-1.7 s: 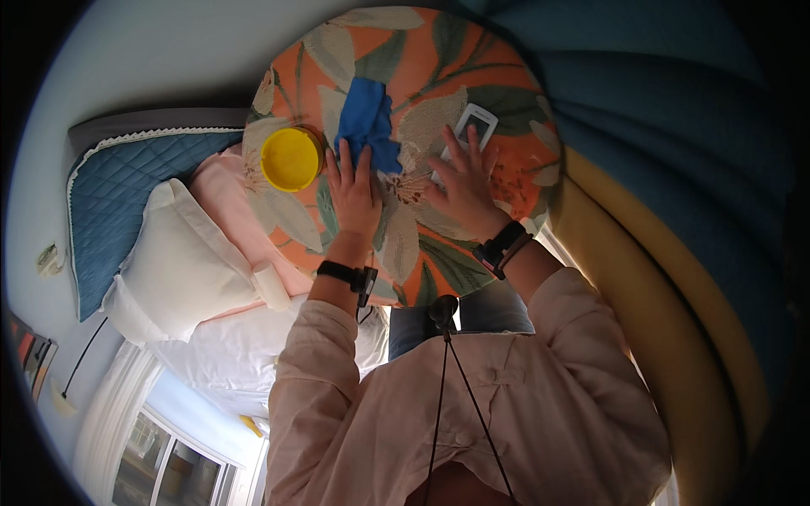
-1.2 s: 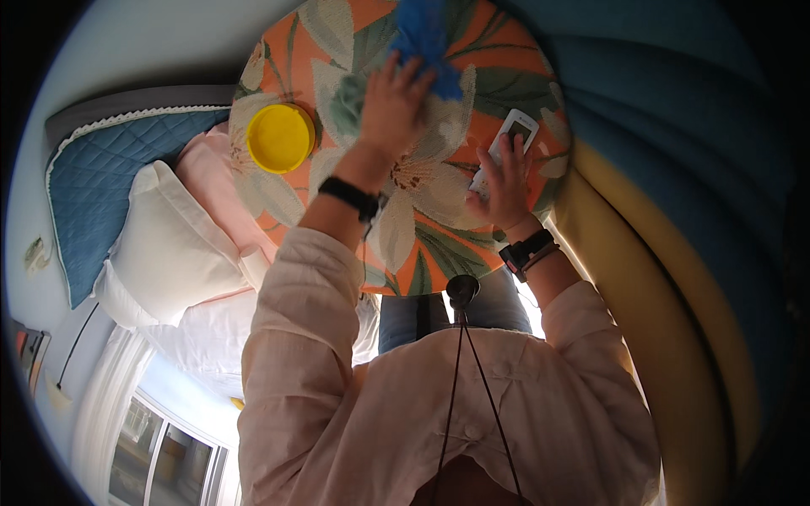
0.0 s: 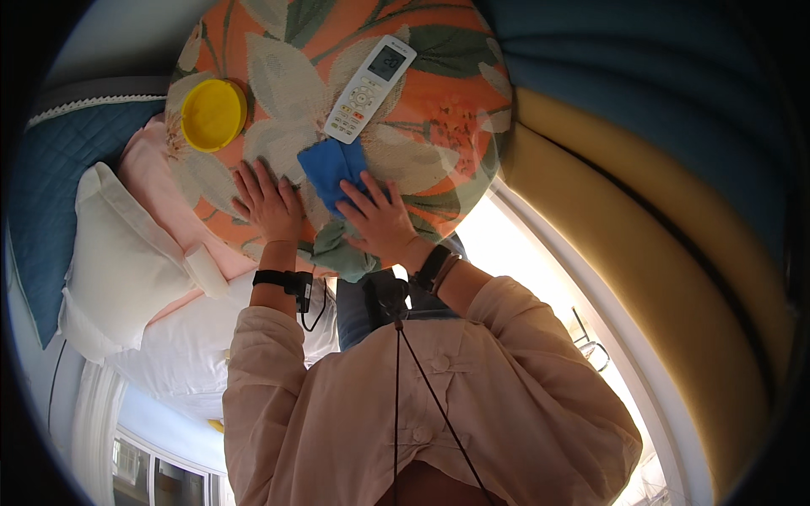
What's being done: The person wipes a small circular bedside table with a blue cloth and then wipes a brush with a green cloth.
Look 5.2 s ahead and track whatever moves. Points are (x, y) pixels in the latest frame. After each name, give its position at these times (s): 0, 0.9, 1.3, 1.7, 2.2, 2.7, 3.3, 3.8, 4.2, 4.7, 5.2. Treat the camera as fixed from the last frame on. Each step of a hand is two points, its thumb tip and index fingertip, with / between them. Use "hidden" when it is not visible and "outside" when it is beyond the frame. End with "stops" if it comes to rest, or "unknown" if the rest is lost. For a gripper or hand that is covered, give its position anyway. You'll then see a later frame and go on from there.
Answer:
blue cloth: (334, 171) (488, 100) (375, 9) outside (493, 101) (302, 170) (207, 172) (242, 233) (351, 251) (329, 232) (329, 232)
green cloth: (342, 250) (456, 157) (413, 113) (355, 62) (430, 151) (315, 258) (220, 226) (257, 260) (345, 288) (333, 275) (333, 275)
clear plastic table cover: (339, 126) (339, 126) (339, 126) (339, 126) (339, 126) (339, 126) (339, 126) (339, 126) (339, 126) (346, 111) (330, 130)
left hand: (281, 178)/(258, 158) (286, 176)/(263, 154) (286, 180)/(264, 159) (287, 182)/(264, 161) (285, 181)/(261, 159) (285, 169)/(263, 146) (230, 193)/(217, 177) (275, 249)/(258, 239) (384, 258)/(359, 236) (278, 232)/(262, 235) (247, 250)/(251, 245)
right hand: (353, 232)/(348, 196) (483, 135)/(491, 119) (384, 61)/(378, 33) (344, 28)/outside (466, 145)/(489, 124) (331, 224)/(318, 200) (365, 179)/(351, 156) unknown

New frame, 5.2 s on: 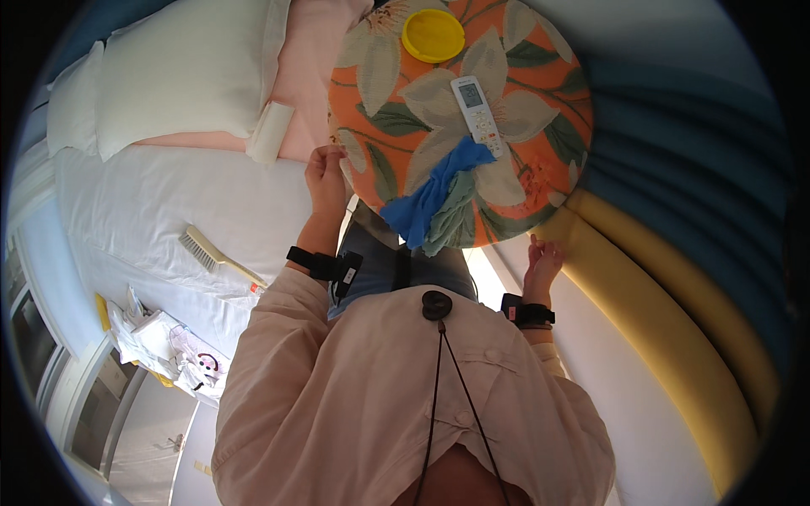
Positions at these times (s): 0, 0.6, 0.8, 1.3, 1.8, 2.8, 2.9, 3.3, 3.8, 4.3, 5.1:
blue cloth: (432, 194) (432, 194) (432, 194) (432, 194) (437, 158) (509, 18) (529, 43) (472, 211) (442, 166) (444, 163) (463, 208)
green cloth: (452, 215) (452, 215) (452, 215) (452, 215) (454, 188) (559, 49) (572, 69) (487, 230) (486, 192) (473, 198) (502, 233)
white remote control: (477, 118) (477, 118) (477, 118) (477, 118) (466, 106) (564, 143) (570, 147) (568, 142) (571, 144) (567, 165) (567, 165)
left hand: (337, 144)/(341, 143) (337, 147)/(340, 149) (335, 147)/(337, 148) (328, 142)/(323, 139) (413, 204)/(436, 185) (509, 50)/(531, 31) (515, 80)/(539, 64) (433, 241)/(458, 239) (424, 204)/(443, 181) (415, 204)/(435, 177) (454, 245)/(471, 225)
right hand: (548, 238)/(548, 241) (540, 224)/(542, 224) (536, 223)/(537, 221) (538, 227)/(548, 229) (463, 135)/(486, 109) (539, 163)/(564, 157) (542, 166)/(566, 159) (544, 165)/(564, 155) (541, 162)/(562, 150) (476, 218)/(481, 198) (476, 219)/(472, 210)

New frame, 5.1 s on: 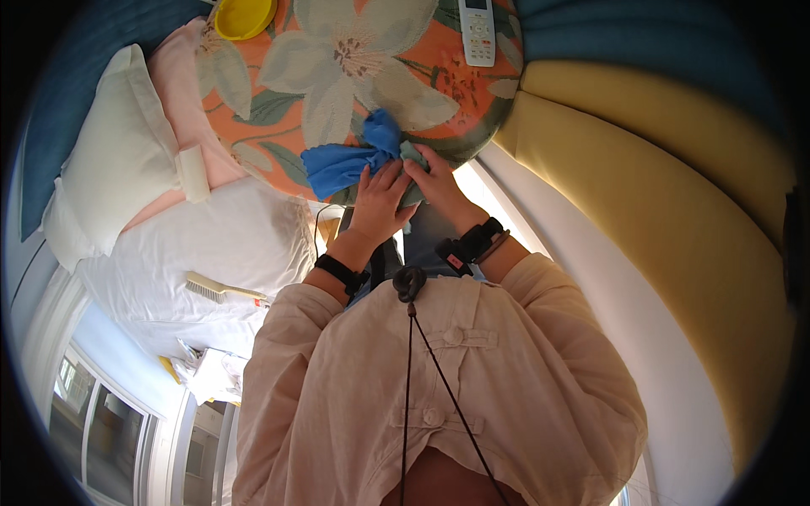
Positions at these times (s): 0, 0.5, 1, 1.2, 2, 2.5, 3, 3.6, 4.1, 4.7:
blue cloth: (351, 158) (306, 114) (284, 99) (284, 99) (284, 99) (284, 99) (284, 99) (284, 99) (293, 109) (276, 108)
green cloth: (411, 164) (470, 183) (466, 216) (473, 217) (429, 143) (434, 145) (439, 147) (485, 180) (416, 127) (396, 111)
clear plastic table cover: (358, 66) (358, 66) (358, 66) (358, 72) (374, 77) (370, 84) (373, 87) (363, 77) (337, 53) (337, 53)
left hand: (403, 194)/(410, 165) (362, 159)/(343, 122) (388, 195)/(406, 179) (385, 192)/(393, 177) (340, 85)/(332, 89) (339, 85)/(331, 88) (341, 86)/(333, 87) (354, 148)/(347, 142) (328, 143)/(308, 117) (336, 143)/(317, 117)
right hand: (411, 156)/(409, 147) (508, 163)/(486, 161) (488, 194)/(475, 195) (491, 193)/(477, 195) (413, 120)/(425, 106) (412, 113)/(425, 92) (419, 116)/(425, 93) (499, 147)/(488, 134) (400, 139)/(412, 106) (405, 144)/(408, 115)

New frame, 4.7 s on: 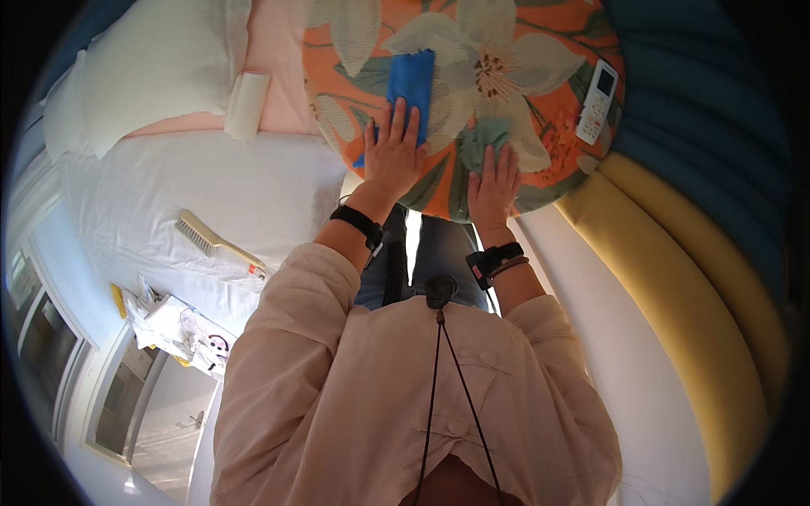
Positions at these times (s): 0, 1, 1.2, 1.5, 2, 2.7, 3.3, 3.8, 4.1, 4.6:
blue cloth: (409, 91) (372, 160) stops
green cloth: (485, 144) (505, 144) (500, 136) (486, 180) (397, 157) (500, 126) (365, 204) (324, 269) (387, 237) (461, 114)
cream long-handled brush: (216, 242) (216, 242) (209, 247) (182, 262) (323, 386) (415, 328) (302, 188) (285, 239) (277, 235) (229, 205)
left hand: (429, 150)/(423, 116) (265, 238)/(256, 249) (261, 244)/(262, 246) (225, 272)/(235, 263) (323, 355)/(339, 327) (382, 329)/(378, 286) (280, 283)/(263, 228) (246, 219)/(258, 216) (226, 215)/(236, 212) (230, 197)/(207, 207)
right hand: (485, 180)/(501, 156) (496, 169)/(506, 142) (510, 156)/(520, 136) (493, 161)/(478, 143) (433, 202)/(403, 141) (435, 323)/(404, 280) (386, 275)/(382, 211) (377, 290)/(334, 277) (425, 218)/(415, 194) (409, 130)/(422, 104)

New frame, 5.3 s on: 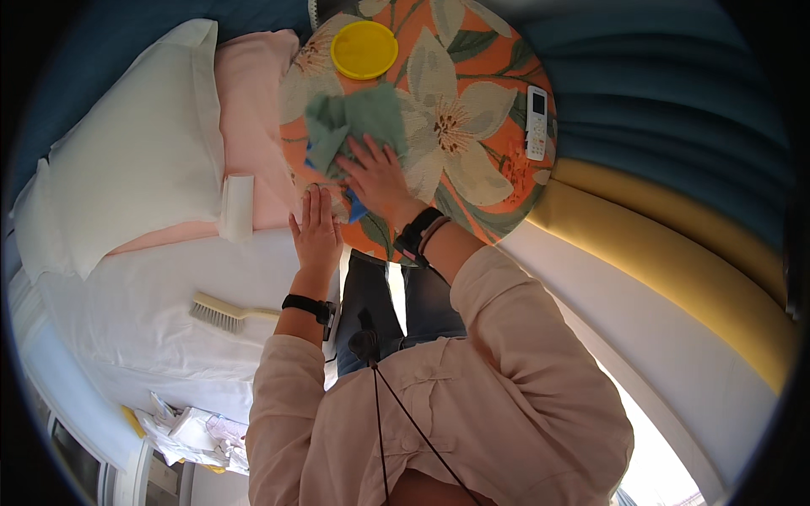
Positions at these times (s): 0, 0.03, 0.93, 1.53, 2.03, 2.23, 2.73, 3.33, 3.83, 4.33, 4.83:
blue cloth: (354, 205) (363, 220) (441, 61) (437, 140) (437, 182) (437, 182) (420, 195) (476, 103) (399, 278) (416, 222) (390, 169)
green cloth: (356, 124) (343, 143) (467, 28) (456, 88) (436, 126) (436, 126) (435, 132) (504, 62) (404, 213) (461, 183) (425, 178)
white remote control: (537, 123) (537, 123) (537, 123) (537, 123) (532, 121) (518, 105) (436, 53) stops
left hand: (332, 218)/(325, 192) (329, 219)/(323, 193) (390, 160)/(363, 134) stops
right hand: (363, 189)/(352, 172) (364, 205)/(351, 190) (447, 41)/(452, 21) (449, 123)/(455, 97) (515, 135)/(541, 120) (499, 124)/(529, 107) (422, 169)/(423, 139) (489, 70)/(502, 51) (399, 249)/(399, 222) (434, 196)/(452, 172) (488, 177)/(499, 158)

